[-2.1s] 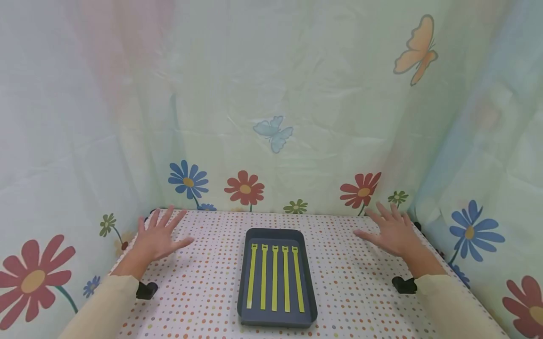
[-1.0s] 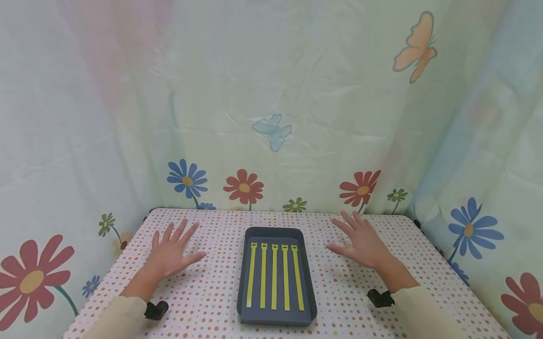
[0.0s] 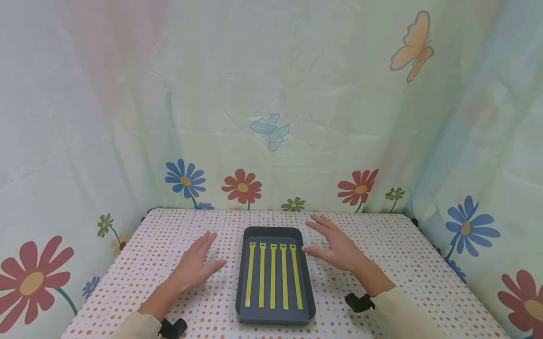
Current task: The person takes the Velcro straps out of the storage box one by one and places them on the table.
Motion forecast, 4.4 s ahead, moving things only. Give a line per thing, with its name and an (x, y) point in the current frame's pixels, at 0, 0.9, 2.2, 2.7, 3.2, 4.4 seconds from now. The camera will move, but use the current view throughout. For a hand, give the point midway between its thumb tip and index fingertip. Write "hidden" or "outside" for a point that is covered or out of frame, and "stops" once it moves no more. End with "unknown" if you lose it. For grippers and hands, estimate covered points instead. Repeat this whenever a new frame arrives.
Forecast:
left hand: (232, 246) (250, 259) (254, 265) stops
right hand: (316, 235) (290, 238) (265, 262) (263, 268) (262, 270) (262, 274)

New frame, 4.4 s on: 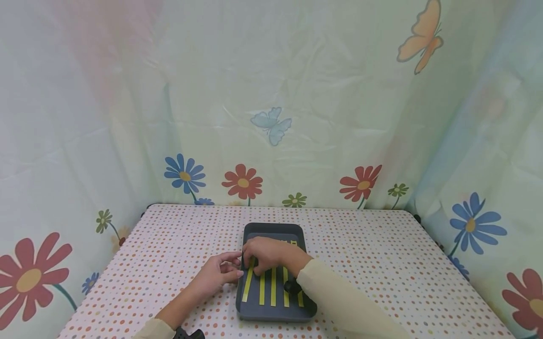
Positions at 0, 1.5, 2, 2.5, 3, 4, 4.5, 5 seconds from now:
yellow Velcro strap: (250, 269) (251, 269) (251, 268) (252, 267) (254, 265) (269, 266) (272, 263) (274, 258)
right hand: (262, 272) (264, 272) (264, 271) (264, 271) (267, 268) (280, 267) (283, 264) (284, 258)

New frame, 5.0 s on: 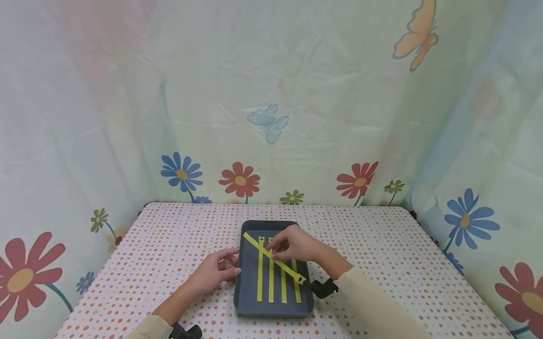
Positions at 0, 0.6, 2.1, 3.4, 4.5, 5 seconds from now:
yellow Velcro strap: (271, 255) (275, 253) (289, 256) (308, 261) (320, 265) (321, 267)
right hand: (281, 256) (283, 249) (298, 245) (319, 251) (331, 255) (332, 259)

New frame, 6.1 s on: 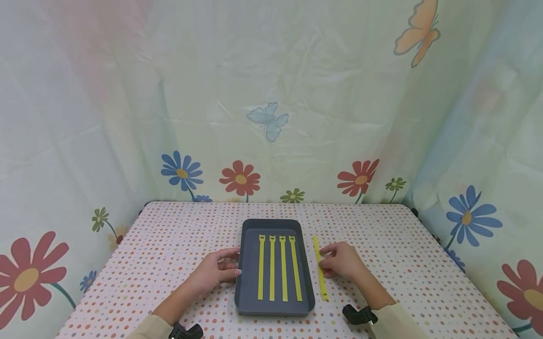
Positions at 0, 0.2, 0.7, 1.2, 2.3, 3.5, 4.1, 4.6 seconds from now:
right hand: (332, 260) (332, 260) (332, 260) (333, 256) (308, 245) (282, 246) (274, 247) (271, 250)

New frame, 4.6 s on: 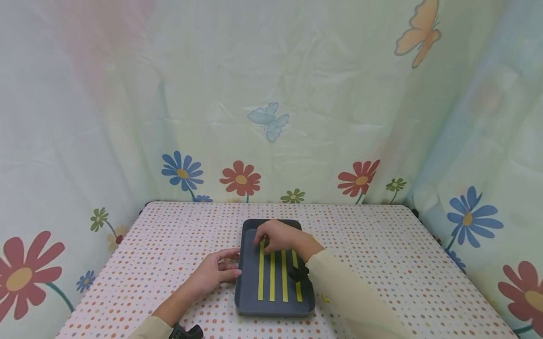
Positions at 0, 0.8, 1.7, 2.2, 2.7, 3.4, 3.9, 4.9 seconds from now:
right hand: (271, 250) (271, 253) (268, 260) (268, 260) (268, 261) (269, 261) (273, 259) (283, 260)

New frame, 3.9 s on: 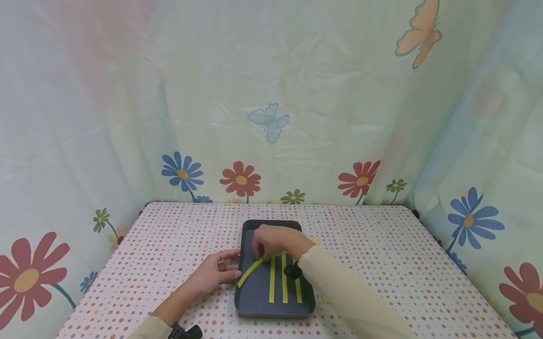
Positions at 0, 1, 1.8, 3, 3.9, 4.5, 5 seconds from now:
yellow Velcro strap: (260, 261) (270, 262) (275, 261) (284, 256) (290, 254) (296, 255) (304, 257)
right hand: (273, 260) (283, 261) (289, 263) (294, 253) (300, 249) (307, 248) (315, 250)

